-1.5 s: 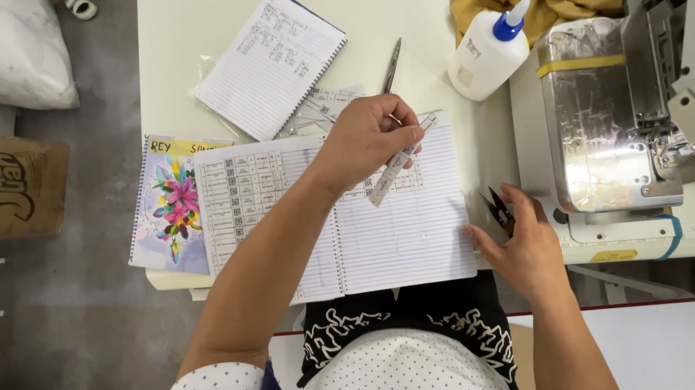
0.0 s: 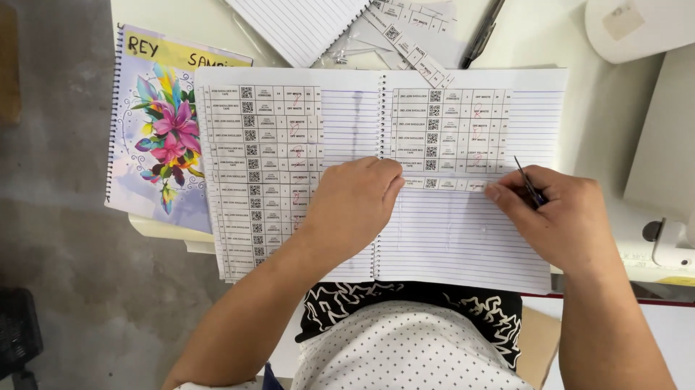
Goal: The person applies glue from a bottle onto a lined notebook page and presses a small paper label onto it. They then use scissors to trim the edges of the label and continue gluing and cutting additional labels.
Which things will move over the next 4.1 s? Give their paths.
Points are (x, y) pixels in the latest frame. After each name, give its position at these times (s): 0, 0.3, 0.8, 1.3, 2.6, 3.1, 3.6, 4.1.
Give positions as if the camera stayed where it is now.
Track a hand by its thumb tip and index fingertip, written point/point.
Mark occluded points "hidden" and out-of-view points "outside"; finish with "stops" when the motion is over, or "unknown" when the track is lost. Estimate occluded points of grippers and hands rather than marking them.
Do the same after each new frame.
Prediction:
small black thread snips: (531, 185) (528, 180) (529, 179) (525, 170) (542, 161) stops
left hand: (397, 179)/(388, 191) (392, 173)/(385, 189) (400, 174)/(386, 192) (389, 167)/(383, 185) (404, 176)/(376, 153) (402, 175)/(376, 155) (395, 173)/(373, 154) (395, 172)/(373, 157)
right hand: (495, 189)/(502, 198) (492, 184)/(507, 198) (495, 188)/(506, 201) (488, 181)/(509, 194) (492, 176)/(521, 174) stops

